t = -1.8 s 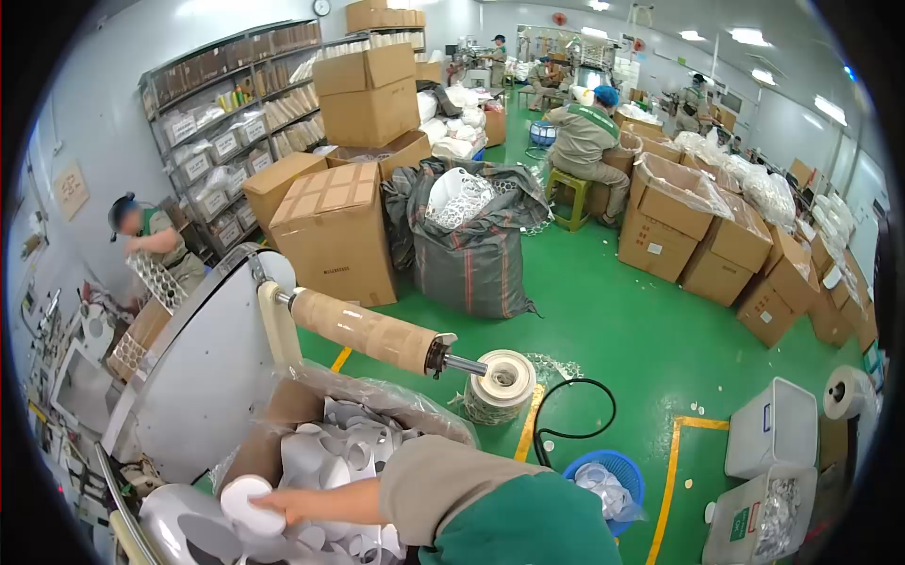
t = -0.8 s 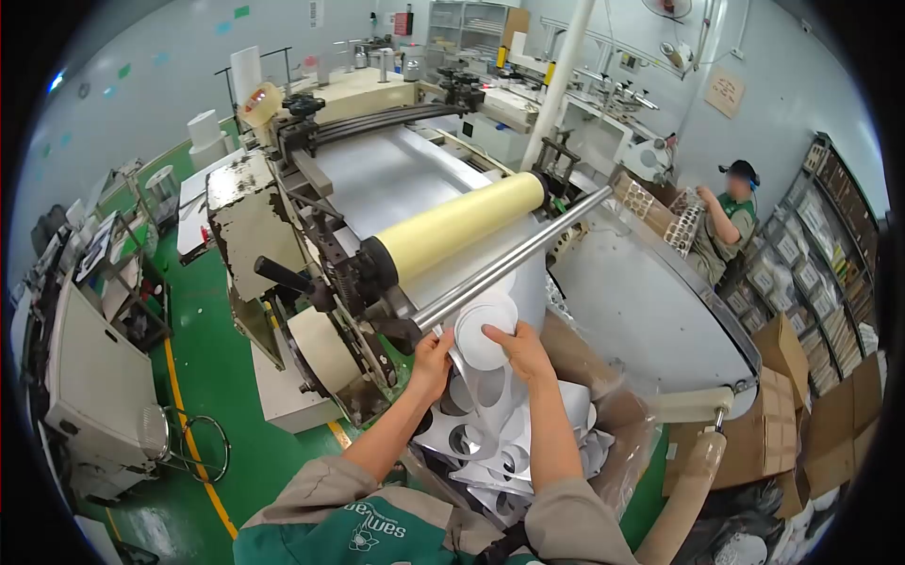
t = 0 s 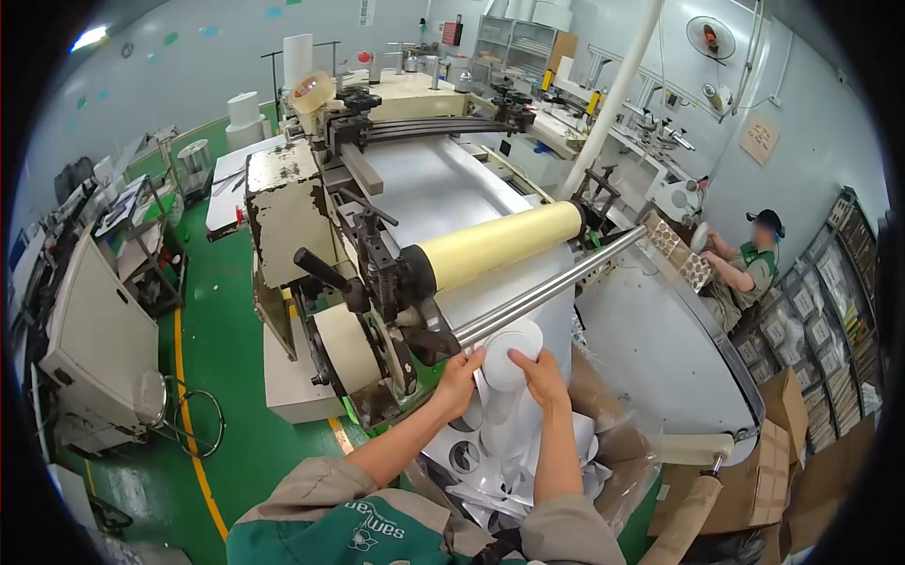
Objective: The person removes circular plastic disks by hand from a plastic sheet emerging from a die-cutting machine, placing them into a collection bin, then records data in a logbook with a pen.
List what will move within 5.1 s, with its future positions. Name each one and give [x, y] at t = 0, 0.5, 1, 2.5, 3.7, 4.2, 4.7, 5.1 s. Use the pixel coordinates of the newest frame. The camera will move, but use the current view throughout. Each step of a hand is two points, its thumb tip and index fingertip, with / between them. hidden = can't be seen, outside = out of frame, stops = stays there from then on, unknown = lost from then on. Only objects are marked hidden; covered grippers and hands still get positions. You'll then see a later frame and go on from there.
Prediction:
stack of white plastic disks: [511, 355] [554, 354] [551, 356] [518, 340] [573, 363] [517, 342] [588, 368] [509, 343]
white die-cut plastic sheet: [520, 314] [498, 360] [509, 332] [512, 300] [517, 326] [514, 315] [517, 332] [507, 310]
left hand: [481, 350]/[491, 349] [456, 304]/[470, 302] [477, 344]/[490, 344] [468, 334]/[478, 333] [453, 332]/[464, 332] [465, 336]/[473, 334] [452, 318]/[460, 316] [473, 346]/[482, 341]
right hand: [512, 355]/[513, 345] [559, 357]/[563, 345] [563, 358]/[556, 350] [524, 339]/[527, 328] [584, 362]/[578, 352] [525, 344]/[529, 333] [595, 367]/[596, 356] [520, 343]/[523, 332]

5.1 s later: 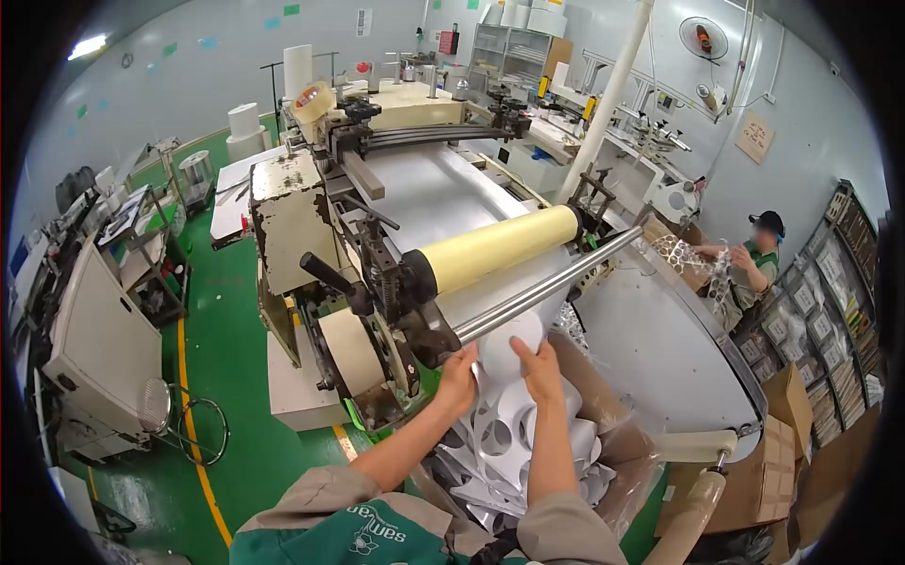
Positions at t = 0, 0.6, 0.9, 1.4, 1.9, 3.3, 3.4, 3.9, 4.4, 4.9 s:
stack of white plastic disks: [509, 343] [569, 351] [509, 344] [574, 358] [532, 352] [541, 339] [514, 354] [510, 361] [570, 363] [580, 385]
white die-cut plastic sheet: [506, 311] [514, 331] [513, 304] [518, 336] [517, 304] [519, 307] [532, 311] [538, 313] [521, 327] [519, 330]
left hand: [474, 346]/[483, 342] [453, 310]/[463, 309] [475, 354]/[486, 353] [448, 313]/[456, 310] [479, 352]/[488, 347] [467, 327]/[474, 325] [479, 348]/[489, 347] [485, 360]/[490, 363] [475, 347]/[480, 348] [455, 336]/[461, 335]
right hand: [519, 343]/[523, 332] [576, 351]/[573, 340] [517, 341]/[520, 327] [583, 359]/[580, 348] [544, 348]/[546, 338] [546, 343]/[549, 332] [519, 346]/[522, 337] [519, 353]/[519, 341] [581, 367]/[576, 362] [587, 384]/[582, 376]

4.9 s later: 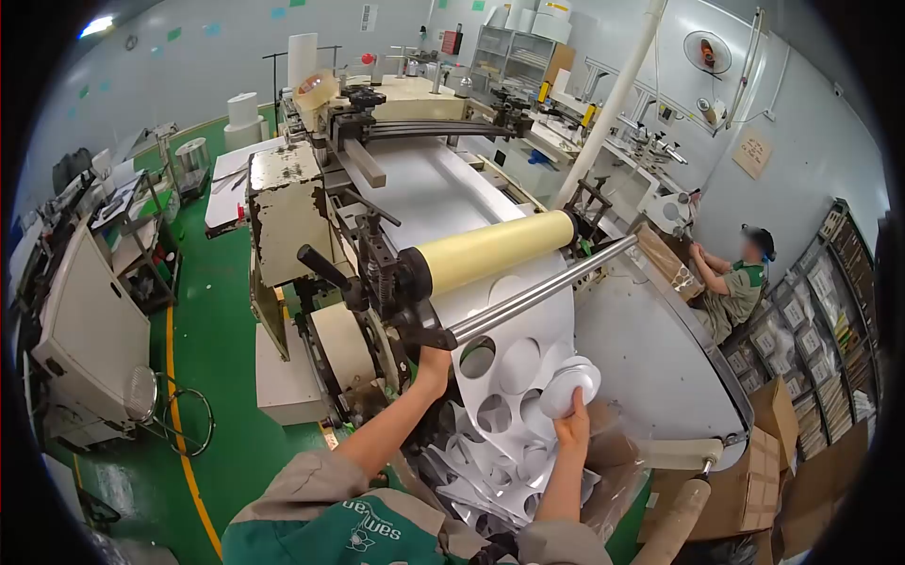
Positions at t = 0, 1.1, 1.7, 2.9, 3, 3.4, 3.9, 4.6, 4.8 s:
stack of white plastic disks: [570, 388] [501, 339] [565, 365] [497, 359] [519, 360] [561, 343] [542, 364] [500, 351] [549, 364]
white die-cut plastic sheet: [512, 332] [495, 303] [497, 333] [522, 325] [524, 320] [508, 337] [517, 330] [514, 314] [515, 335]
left hand: [447, 336]/[454, 335] [457, 340]/[462, 334] [446, 318]/[445, 327] [465, 354]/[475, 353] [469, 352]/[480, 351] [447, 313]/[443, 327] [468, 344]/[477, 339] [471, 353]/[479, 354] [466, 339]/[472, 336]
right hand: [577, 388]/[572, 380] [506, 344]/[509, 326] [572, 369]/[570, 356] [504, 352]/[504, 345] [531, 360]/[523, 350] [570, 345]/[567, 334] [557, 363]/[547, 354] [509, 348]/[504, 344] [561, 367]/[551, 356]

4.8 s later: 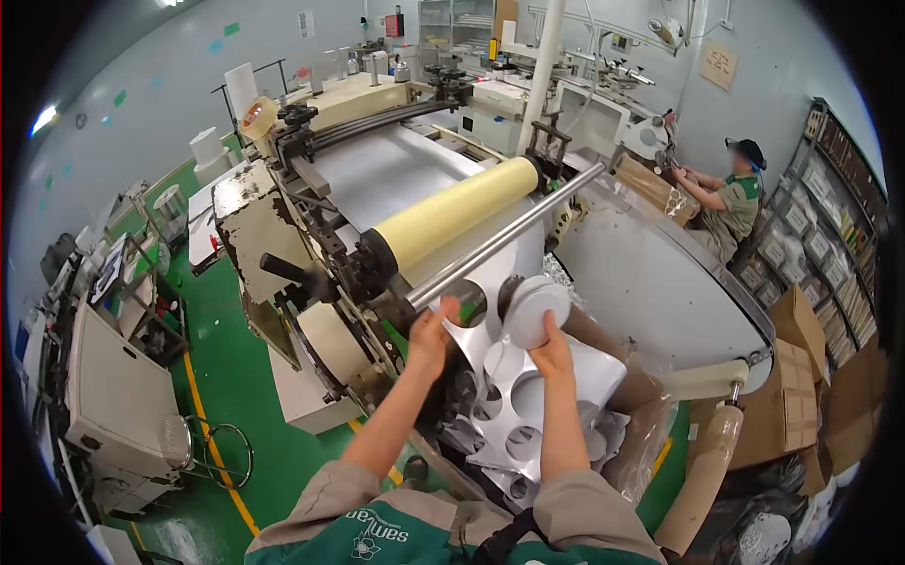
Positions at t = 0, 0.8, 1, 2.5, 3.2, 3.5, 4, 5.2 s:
stack of white plastic disks: [537, 312] [528, 323] [543, 336] outside [536, 520] [528, 378] [523, 358] [478, 307]
white die-cut plastic sheet: [492, 290] [495, 288] [489, 292] [541, 319] [524, 326] [521, 306] [499, 294] [485, 276]
left hand: [442, 305]/[450, 301] [437, 299]/[448, 296] [415, 277]/[427, 272] [512, 312]/[517, 298] [493, 364]/[499, 363] [503, 378]/[512, 378] [489, 361]/[491, 357] [447, 308]/[459, 307]
right hand: [550, 313]/[538, 304] [537, 327]/[527, 317] [554, 340]/[548, 327] outside [541, 525]/[556, 512] [535, 376]/[539, 363] [530, 364]/[531, 351] [484, 299]/[483, 289]

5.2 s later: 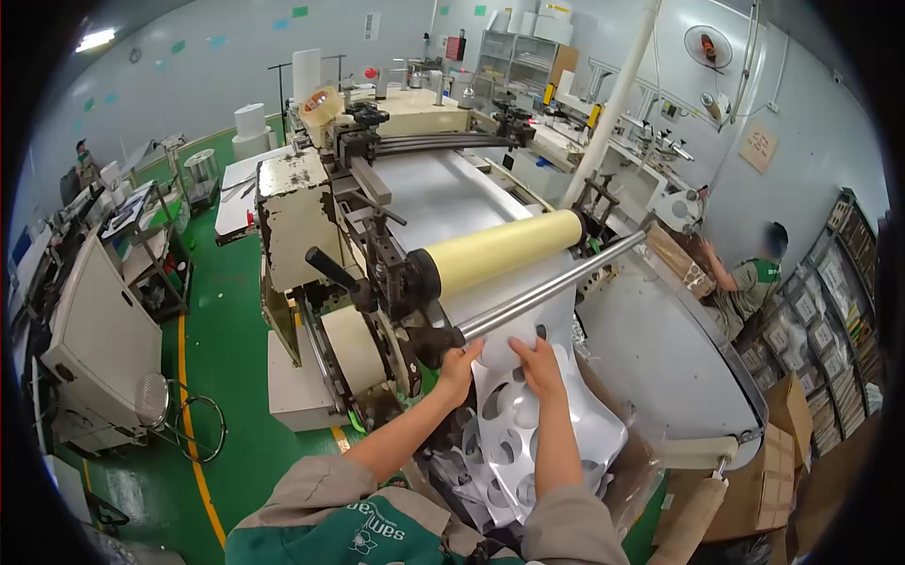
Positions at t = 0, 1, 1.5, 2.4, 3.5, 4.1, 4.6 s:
stack of white plastic disks: [506, 347] [568, 345] [515, 353] [521, 352] [573, 370] [555, 352] [617, 388]
white die-cut plastic sheet: [520, 319] [514, 343] [509, 313] [511, 309] [534, 342] [540, 331] [533, 339]
left hand: [478, 342]/[487, 344] [458, 306]/[463, 303] [489, 360]/[498, 364] [484, 353]/[498, 354] [466, 329]/[477, 328] [486, 350]/[493, 351] [468, 344]/[476, 344]
right hand: [515, 341]/[514, 331] [577, 346]/[574, 334] [518, 353]/[515, 342] [526, 351]/[522, 341] [581, 370]/[580, 359] [566, 353]/[561, 341] [622, 392]/[619, 385]

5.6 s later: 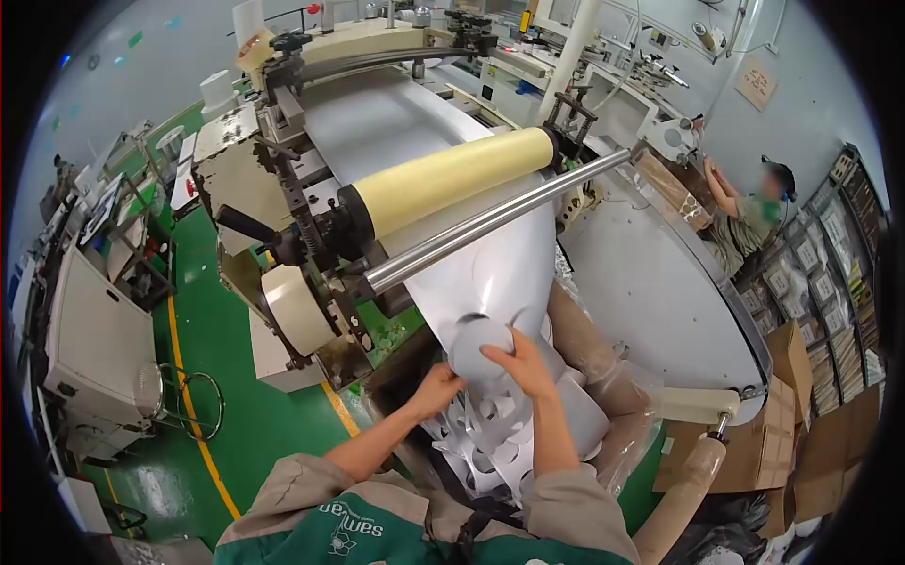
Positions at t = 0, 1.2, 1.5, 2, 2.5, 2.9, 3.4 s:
stack of white plastic disks: [481, 349] [553, 355] [467, 315] [540, 312] [484, 329] [569, 346] [534, 348]
white die-cut plastic sheet: [481, 275] [475, 276] [483, 252] [490, 261] [490, 269] [485, 279] [470, 270]
left hand: [467, 382]/[476, 372] [434, 295]/[437, 296] [438, 310]/[444, 311] [436, 292]/[444, 291] [454, 335]/[460, 340] [443, 300]/[447, 294] [431, 292]/[436, 293]
right hand: [485, 351]/[484, 333] [563, 360]/[559, 349] [472, 324]/[474, 306] [546, 315]/[573, 296] [491, 340]/[492, 313] [574, 349]/[580, 333] [538, 351]/[528, 344]

